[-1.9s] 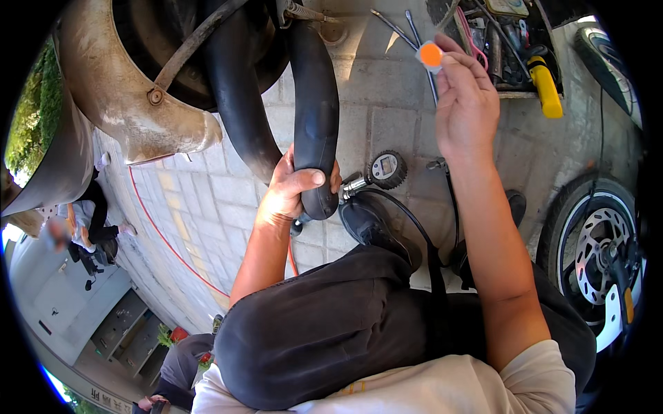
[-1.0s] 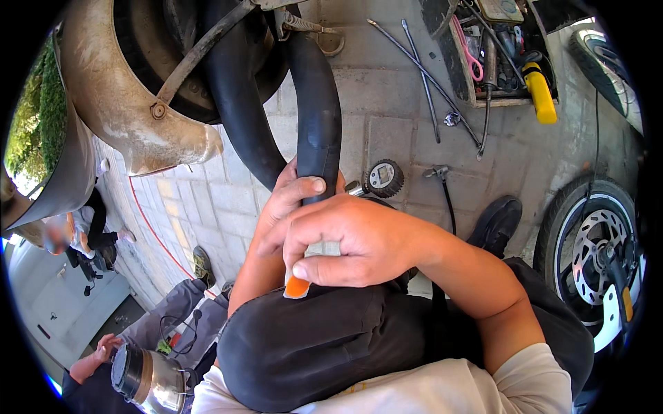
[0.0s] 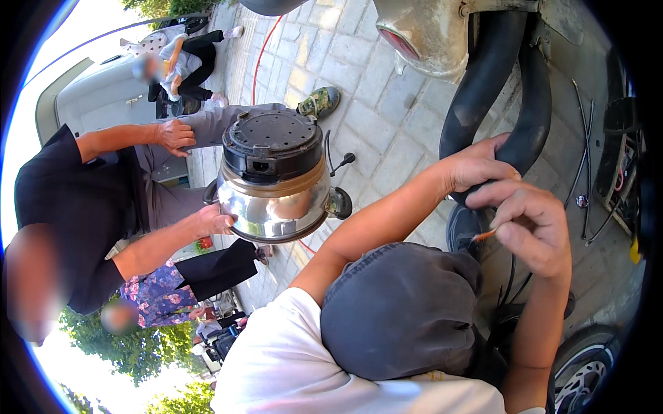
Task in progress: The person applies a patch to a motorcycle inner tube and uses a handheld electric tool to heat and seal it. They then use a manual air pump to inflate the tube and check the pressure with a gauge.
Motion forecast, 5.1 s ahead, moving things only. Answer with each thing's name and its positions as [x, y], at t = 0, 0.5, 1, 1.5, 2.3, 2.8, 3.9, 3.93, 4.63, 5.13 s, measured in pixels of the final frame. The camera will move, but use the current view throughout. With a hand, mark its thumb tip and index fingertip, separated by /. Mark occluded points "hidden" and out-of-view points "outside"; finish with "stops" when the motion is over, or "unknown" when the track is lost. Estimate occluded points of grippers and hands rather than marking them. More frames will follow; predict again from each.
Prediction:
round orange and black tire patch: [483, 236] [529, 180] [581, 147] [615, 166] [613, 167] [487, 235] [527, 179] [492, 226] [539, 172] [557, 144]
black rubber inner tube: [523, 145] [522, 155] [524, 135] [510, 134] [519, 144] [520, 144] [532, 126] [524, 143] [528, 133] [521, 144]
left hand: [518, 179]/[525, 150] [527, 185]/[535, 154] [519, 171]/[513, 133] [510, 162]/[505, 122] [518, 178]/[520, 150] [517, 181]/[520, 157] [520, 180]/[523, 150] [524, 181]/[526, 152] [515, 180]/[521, 150] [522, 178]/[521, 149]
right hand: [503, 242]/[501, 231] [548, 182]/[541, 172] [598, 155]/[589, 141] [616, 160]/[614, 149] [619, 177]/[619, 165] [515, 214]/[509, 207] [579, 171]/[576, 154] [562, 187]/[557, 170] [549, 188]/[546, 178] [566, 152]/[562, 148]

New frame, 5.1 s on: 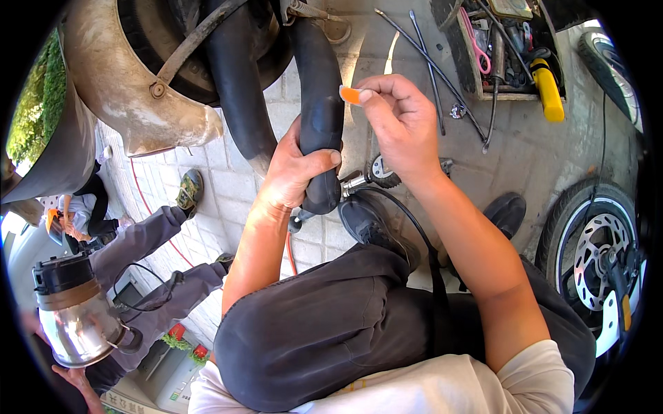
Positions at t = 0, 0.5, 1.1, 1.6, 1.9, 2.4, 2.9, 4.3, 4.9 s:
round orange and black tire patch: [350, 95] [341, 97] [343, 99] [340, 99] [339, 100] [330, 106] [325, 111] [322, 118] [352, 112]
black rubber inner tube: [322, 124] [323, 128] [323, 129] [324, 129] [324, 129] [322, 130] [319, 133] [320, 138] [338, 141]
right hand: [364, 93]/[360, 93] [356, 97]/[354, 97] [355, 101]/[355, 99] [353, 102]/[353, 101] [351, 104]/[351, 102] [346, 115]/[345, 108] [340, 123]/[342, 118] [317, 104]/[314, 117] [340, 118]/[335, 112]

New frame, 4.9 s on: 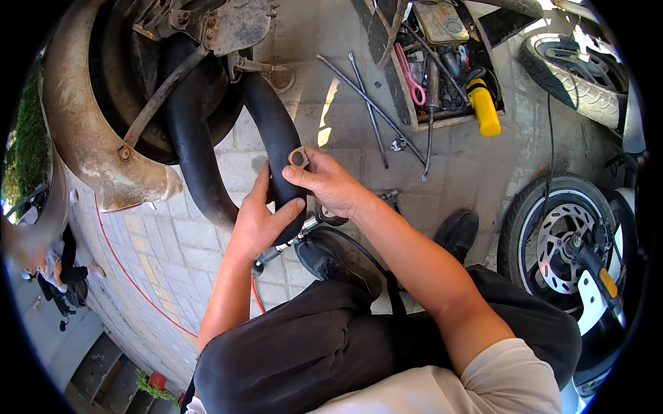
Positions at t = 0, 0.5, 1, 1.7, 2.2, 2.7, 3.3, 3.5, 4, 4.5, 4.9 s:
black rubber inner tube: [288, 186] [301, 180] [292, 188] [304, 209] [313, 204] [325, 166] [324, 171] [325, 173] [314, 205] [320, 196] [318, 183]
black air hose with metal chuck: [391, 196] [391, 196] [391, 196] [391, 196] [384, 198] [304, 204] [296, 207] [296, 211] [294, 222] [285, 237] [275, 231]
left hand: [299, 203]/[280, 165] [278, 217]/[281, 191] [257, 214]/[257, 209] [267, 208]/[268, 205] [277, 203]/[280, 195] [273, 207]/[276, 196] [283, 218]/[284, 199] [296, 223]/[285, 203] [302, 230]/[283, 221] [294, 250]/[282, 230] [279, 248]/[275, 222]
right hand: [287, 166]/[283, 159] [377, 65]/[375, 63] [418, 24]/[410, 24] [349, 154]/[354, 149] [386, 201]/[391, 182] [302, 210]/[302, 195] [294, 217]/[299, 200] [296, 219]/[302, 206] [313, 186]/[314, 179] [323, 112]/[295, 141] [316, 108]/[301, 127]

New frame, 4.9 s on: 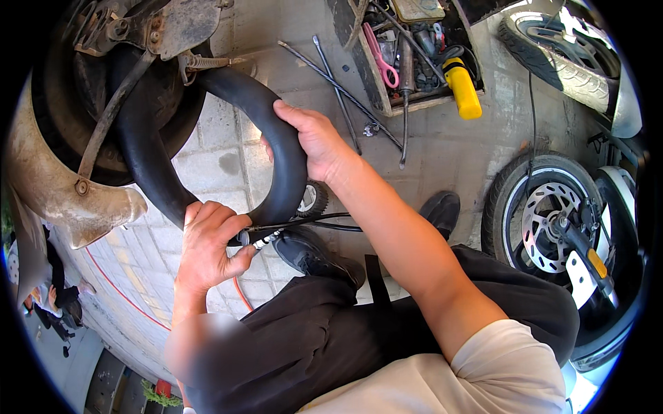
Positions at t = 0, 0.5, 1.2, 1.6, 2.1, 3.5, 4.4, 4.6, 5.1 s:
round orange and black tire patch: hidden [289, 96] [292, 92] [290, 96] [286, 93] [263, 102] [269, 96] stops
black rubber inner tube: [287, 181] [287, 174] [291, 177] [290, 180] [288, 179] [258, 166] [261, 160] stops
black air hose with metal chuck: [247, 237] [250, 220] [247, 219] [252, 224] [244, 221] [271, 228] [276, 220] stops
left hand: [254, 253]/[246, 226] [250, 238]/[250, 210] [245, 243]/[213, 221] [270, 237]/[244, 201] [247, 223]/[242, 205] [281, 236]/[286, 218] [289, 228]/[291, 210] stops
right hand: [278, 100]/[264, 121] [272, 92]/[265, 114] [274, 90]/[266, 111] [272, 87]/[267, 110] [270, 93]/[263, 111] [250, 93]/[242, 118] [254, 89]/[245, 110] stops

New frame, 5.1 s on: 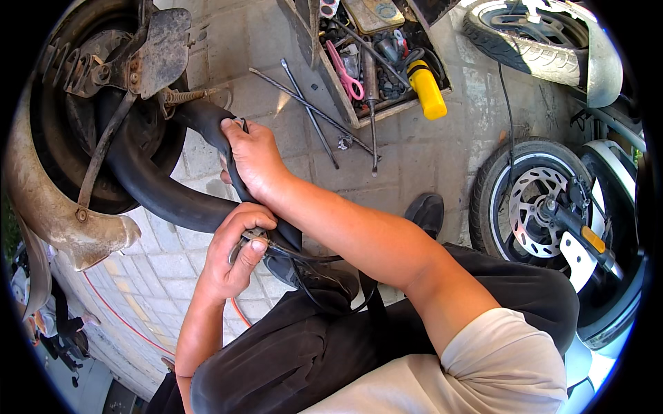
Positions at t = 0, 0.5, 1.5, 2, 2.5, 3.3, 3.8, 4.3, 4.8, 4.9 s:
round orange and black tire patch: [240, 123] [240, 124] [241, 123] [240, 121] [240, 122] [264, 124] [256, 131] [215, 170] [216, 173] [210, 180]
black rubber inner tube: [237, 182] [237, 183] [236, 183] [236, 181] [237, 182] [280, 196] [272, 195] [223, 210] [232, 197] [229, 194]
black air hose with metal chuck: [255, 236] [254, 236] [254, 236] [254, 235] [245, 235] [236, 234] [278, 274] [292, 251] [306, 229] [308, 225]
right hand: [227, 118]/[221, 137] [226, 118]/[221, 139] [226, 118]/[221, 138] [224, 117]/[225, 134] [225, 116]/[220, 137] [252, 130]/[253, 140] [244, 134]/[243, 146] [219, 189]/[228, 190] [229, 149]/[223, 172] [216, 149]/[216, 165]

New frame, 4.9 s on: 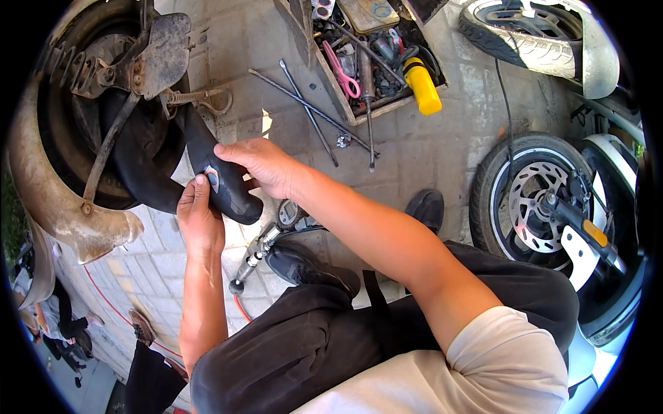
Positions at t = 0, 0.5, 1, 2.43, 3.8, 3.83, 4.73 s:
round orange and black tire patch: [211, 178] [199, 181] [204, 182] [223, 174] [183, 153] [185, 154] [195, 158]
black rubber inner tube: [230, 191] [219, 195] [225, 197] [207, 155] [211, 170] [213, 171] [216, 177]
thick-handled metal tool with bent shaft: [366, 79] [366, 79] [364, 85] [244, 148] [214, 108] [217, 108] [221, 118]
long dark metal tire lever: [312, 109] [312, 109] [312, 109] [312, 109] [311, 101] [314, 102] [367, 236]
left hand: [197, 174]/[211, 173] [194, 175]/[206, 170] [197, 172]/[208, 168] [241, 172]/[167, 146] [207, 159]/[187, 147] [208, 159]/[188, 147] [211, 162]/[194, 152]
right hand: [217, 147]/[217, 163] [280, 100]/[291, 92] [358, 92]/[362, 93] [231, 172]/[271, 146] [306, 111]/[311, 107] [310, 110]/[313, 105] [366, 226]/[358, 226]

